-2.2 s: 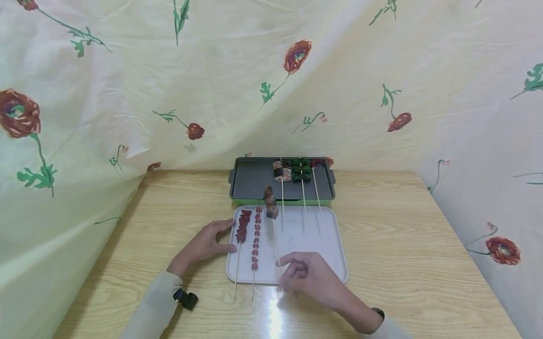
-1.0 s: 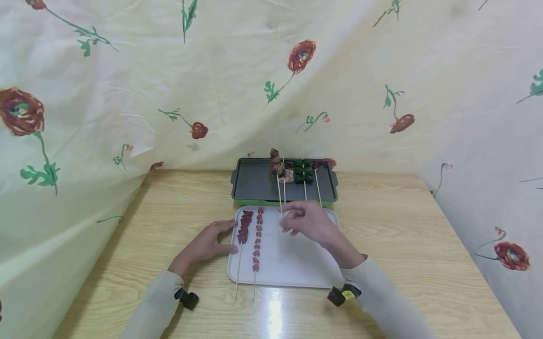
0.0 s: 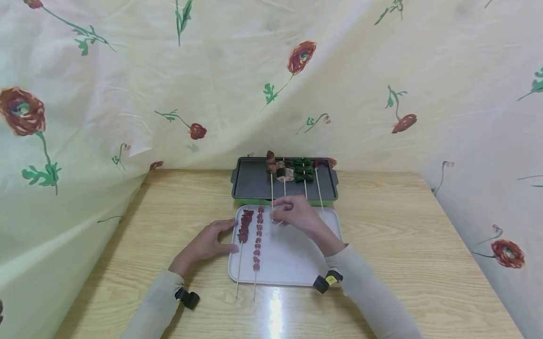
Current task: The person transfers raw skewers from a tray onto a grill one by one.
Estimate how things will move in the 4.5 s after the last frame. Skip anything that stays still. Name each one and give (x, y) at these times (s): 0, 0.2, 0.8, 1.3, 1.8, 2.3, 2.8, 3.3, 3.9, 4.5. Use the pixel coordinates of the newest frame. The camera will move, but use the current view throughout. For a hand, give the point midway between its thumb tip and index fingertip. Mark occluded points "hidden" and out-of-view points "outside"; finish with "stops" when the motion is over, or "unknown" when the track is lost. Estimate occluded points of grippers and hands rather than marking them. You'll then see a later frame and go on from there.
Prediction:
right hand: (279, 209) (278, 210) (278, 210) (278, 210) (280, 210) (278, 212) (278, 216) (285, 219) (279, 244) (271, 276)

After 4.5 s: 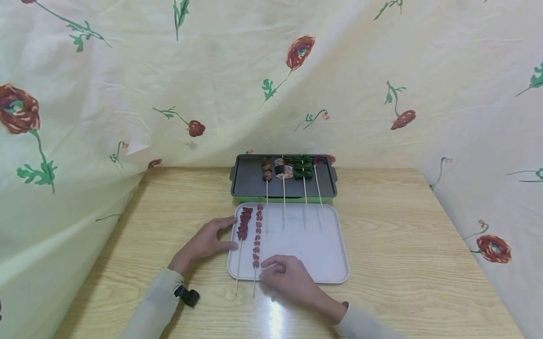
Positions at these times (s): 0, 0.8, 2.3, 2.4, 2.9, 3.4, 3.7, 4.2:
small red sausage skewer: (257, 242) (257, 242) (260, 242) (259, 244) (255, 243) (254, 217) (254, 196) (258, 178)
right hand: (269, 273) (263, 282) (266, 288) (266, 290) (266, 292) (265, 269) (266, 248) (271, 224)

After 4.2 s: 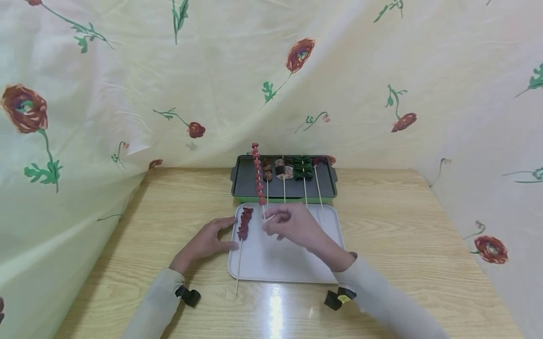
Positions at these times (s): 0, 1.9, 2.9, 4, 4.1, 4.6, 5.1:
right hand: (272, 224) (266, 205) (271, 211) (264, 259) (261, 264) (250, 278) (246, 282)

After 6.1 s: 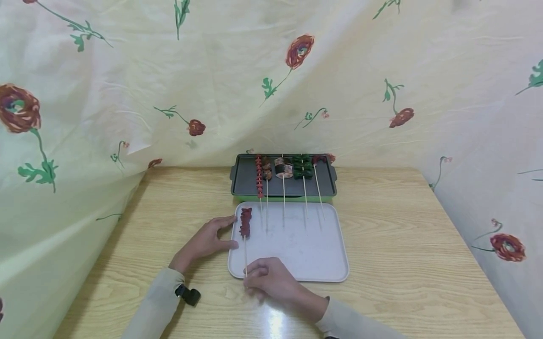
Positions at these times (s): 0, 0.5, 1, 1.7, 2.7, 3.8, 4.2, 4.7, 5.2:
dark red meat skewer: (245, 228) (246, 231) (241, 225) (243, 201) (247, 173) stops
right hand: (253, 279) (255, 286) (254, 287) (254, 263) (255, 222) (251, 209) stops

